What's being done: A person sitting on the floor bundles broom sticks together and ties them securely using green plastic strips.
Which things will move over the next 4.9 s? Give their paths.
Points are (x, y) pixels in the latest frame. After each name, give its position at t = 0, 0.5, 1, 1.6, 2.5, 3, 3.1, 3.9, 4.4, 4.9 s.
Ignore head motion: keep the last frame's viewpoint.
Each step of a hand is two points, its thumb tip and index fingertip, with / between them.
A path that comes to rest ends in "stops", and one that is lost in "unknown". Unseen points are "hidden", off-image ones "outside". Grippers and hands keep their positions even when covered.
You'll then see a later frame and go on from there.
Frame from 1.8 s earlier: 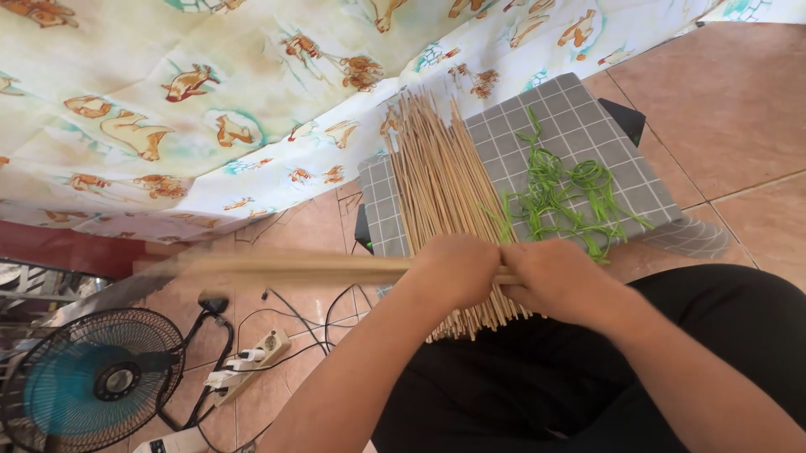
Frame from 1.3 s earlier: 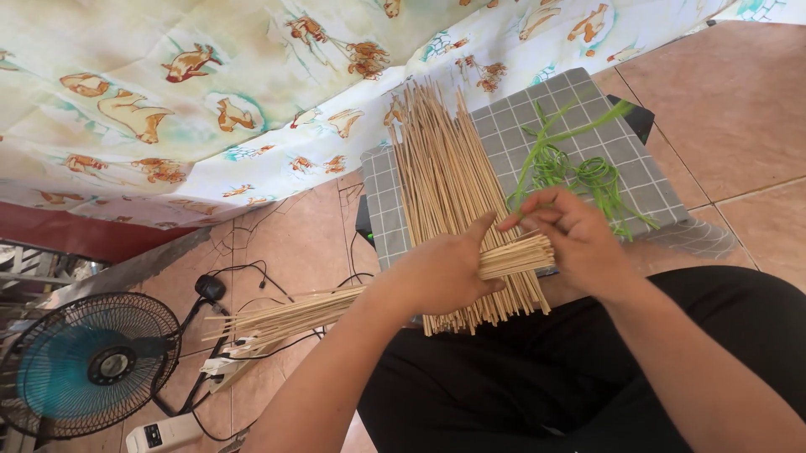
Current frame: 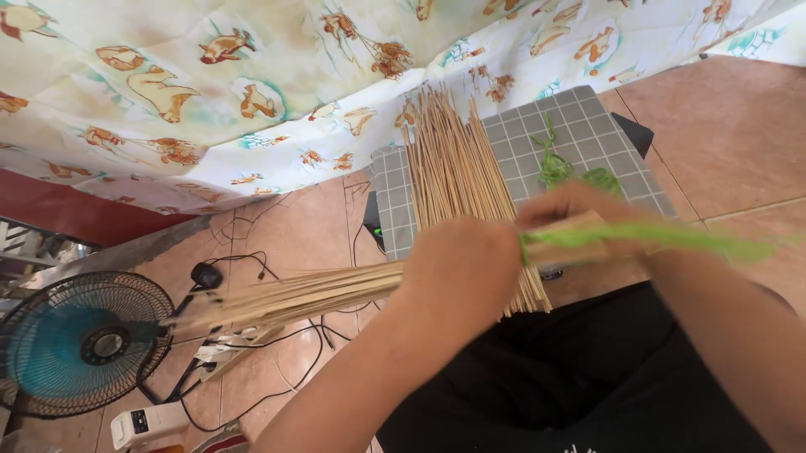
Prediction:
bundle of broom sticks: (378, 282) (390, 282) (384, 275) (407, 294) (404, 303) (372, 305) (379, 317) (488, 345) (512, 333) (511, 337)
green plastic strip: (560, 237) (576, 280) (576, 285) (577, 277) (571, 307) (552, 305) (564, 317) (553, 209) (522, 238) (540, 244)
left hand: (498, 256)/(488, 257) (507, 264)/(500, 272) (513, 264)/(506, 275) (512, 276)/(502, 278) (527, 296)/(517, 303) (502, 285)/(493, 294) (516, 303)/(509, 313) (542, 242)/(558, 249) (517, 225)/(521, 232) (533, 229)/(538, 221)
right hand: (542, 251)/(524, 250) (542, 234)/(525, 232) (561, 232)/(556, 223) (545, 284)/(534, 279) (558, 249)/(555, 244) (573, 281)/(572, 270) (564, 244)/(561, 244) (551, 268)/(547, 270) (552, 226)/(540, 240) (534, 241)/(527, 209)

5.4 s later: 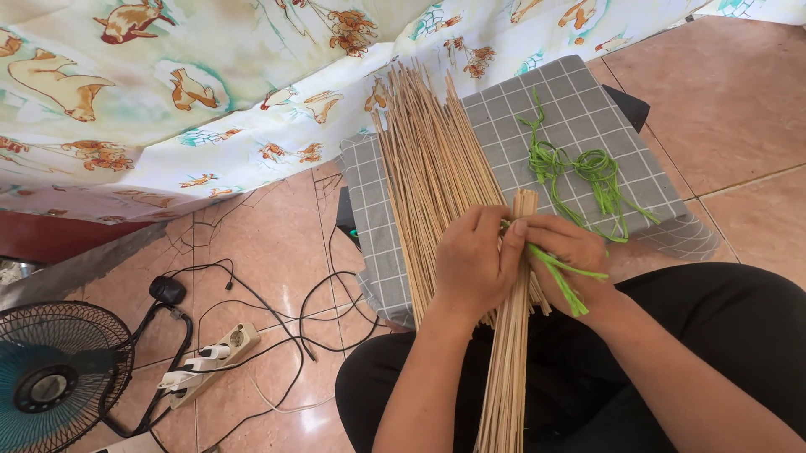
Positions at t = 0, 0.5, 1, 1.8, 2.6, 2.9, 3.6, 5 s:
bundle of broom sticks: (511, 333) (510, 332) (507, 340) (508, 341) (503, 336) (505, 336) (497, 337) (471, 331)
green plastic strip: (539, 254) (537, 245) (550, 234) (538, 218) (512, 242) (522, 236) (506, 240) (485, 235)
left hand: (524, 225)/(510, 215) (512, 224)/(530, 234) (524, 239)/(525, 232) (520, 233)/(527, 224) (500, 241)/(512, 242) (509, 237)/(518, 241) (470, 222)/(475, 206) (462, 218)/(480, 215)
right hand: (520, 238)/(507, 233) (526, 243)/(515, 244) (531, 221)/(526, 213) (551, 206)/(602, 146) (517, 236)/(516, 238) (528, 239)/(529, 248) (558, 256)/(561, 267) (630, 289)/(608, 289)

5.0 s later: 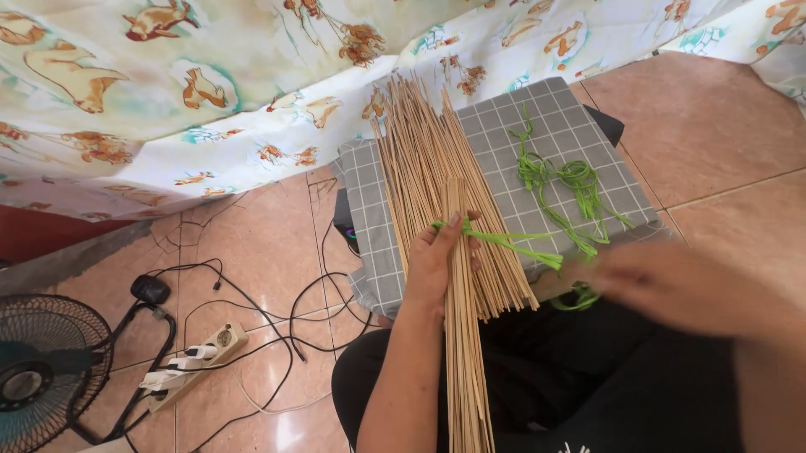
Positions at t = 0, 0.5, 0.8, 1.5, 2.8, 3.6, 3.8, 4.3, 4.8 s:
bundle of broom sticks: (463, 327) (462, 322) (461, 321) (465, 321) (633, 128) (589, 133) (587, 141) (577, 143) (576, 139)
green plastic strip: (578, 297) (588, 55) (485, 176) (480, 213) stops
left hand: (458, 218)/(473, 216) (451, 218)/(469, 213) (447, 217)/(467, 214) (410, 205)/(462, 214) (417, 209)/(439, 201) (434, 210)/(433, 204) (440, 220)/(429, 213) (427, 239)/(387, 232) (424, 248)/(403, 251)
right hand: (609, 287)/(589, 288) (641, 51)/(610, 24) (515, 177)/(502, 174) (562, 232)/(541, 215) (649, 194)/(659, 159) (599, 191)/(611, 157) (592, 192)/(607, 163) stops

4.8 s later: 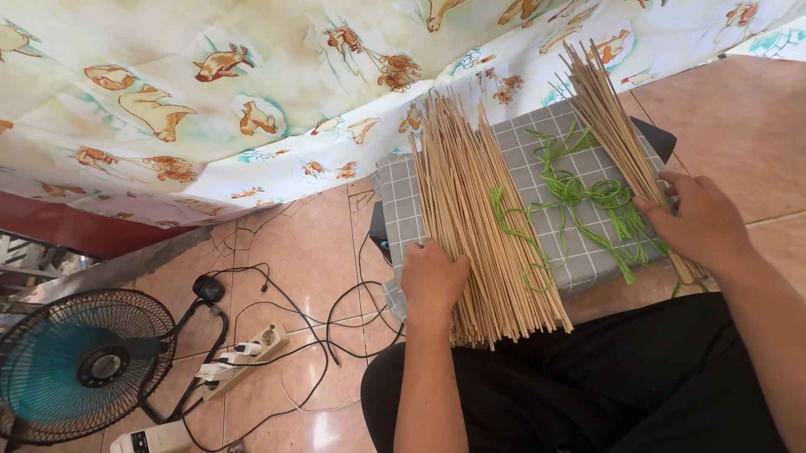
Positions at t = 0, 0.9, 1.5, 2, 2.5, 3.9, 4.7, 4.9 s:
bundle of broom sticks: hidden (443, 218) (447, 213) (432, 221) (436, 221) (450, 191) (418, 166) (420, 164)
left hand: (460, 258)/(439, 260) (465, 259)/(432, 226) (464, 258)/(432, 216) (452, 245)/(431, 218) (460, 234)/(453, 223) (478, 242)/(457, 200) (450, 214)/(436, 202) (452, 215)/(416, 189)
right hand: (643, 206)/(667, 177) (639, 208)/(661, 180) (639, 208)/(660, 178) (640, 210)/(661, 178) (639, 212)/(660, 179) (502, 207)/(496, 204) (544, 251)/(516, 206) (545, 244)/(513, 197)

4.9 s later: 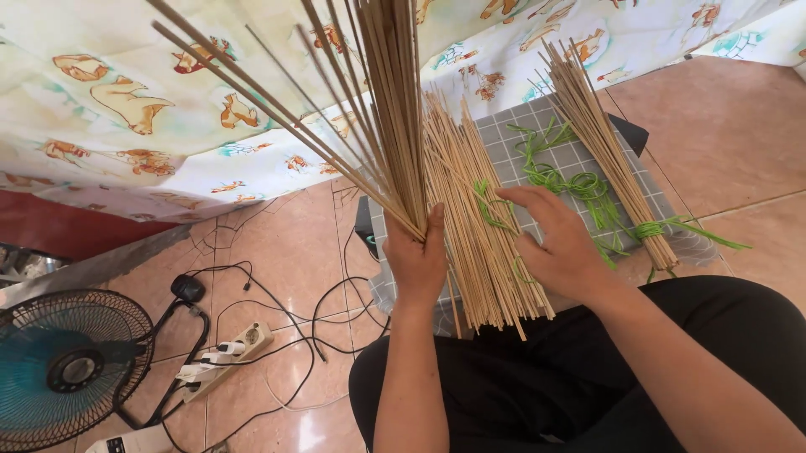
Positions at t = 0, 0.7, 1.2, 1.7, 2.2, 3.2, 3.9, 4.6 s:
bundle of broom sticks: (402, 157) (450, 153) (412, 144) (407, 155) (367, 146) (408, 155) (403, 160) (393, 177)
left hand: (435, 209)/(398, 183) (467, 217)/(438, 201) (451, 212)/(439, 224) (432, 203)/(430, 202) (432, 202)/(429, 200) (473, 204)/(480, 203) (486, 216)/(490, 215) (484, 215)/(483, 228)
right hand: (527, 237)/(496, 191) (418, 207)/(421, 191) (411, 228)/(442, 151) (537, 245)/(539, 229) (564, 232)/(554, 212) (523, 258)/(510, 245) (514, 260)/(502, 250) (470, 311)/(492, 217)

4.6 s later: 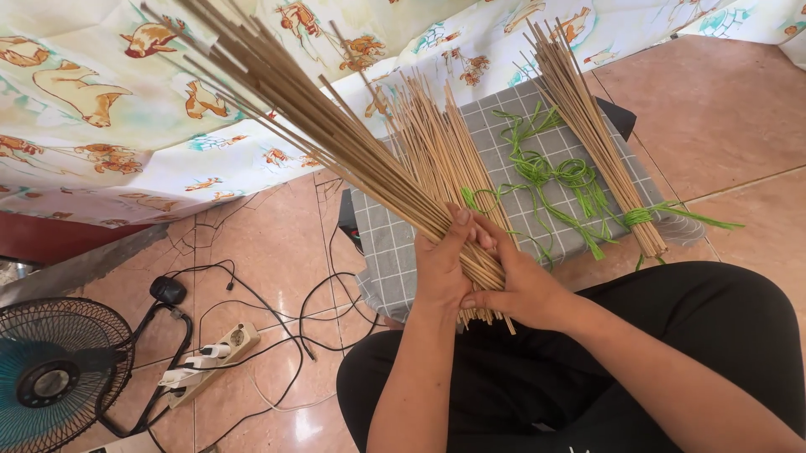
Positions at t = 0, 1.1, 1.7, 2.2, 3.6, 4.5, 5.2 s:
bundle of broom sticks: (371, 174) (371, 149) (341, 160) (348, 163) (492, 152) (470, 150) (555, 151)
single broom stick: hidden hidden (478, 214) (514, 209) (591, 133) (511, 127) hidden
left hand: (466, 209)/(465, 222) (407, 191)/(400, 197) (409, 197)/(412, 214) (414, 200)/(422, 202) (509, 247)/(507, 258) (511, 256)/(504, 267) (513, 267)/(497, 253)
right hand: (456, 307)/(474, 211) (494, 290)/(500, 263) (532, 283)/(511, 252) (595, 288)/(579, 261) (550, 196)/(541, 180) (482, 231)/(515, 177) (471, 204)/(476, 182)

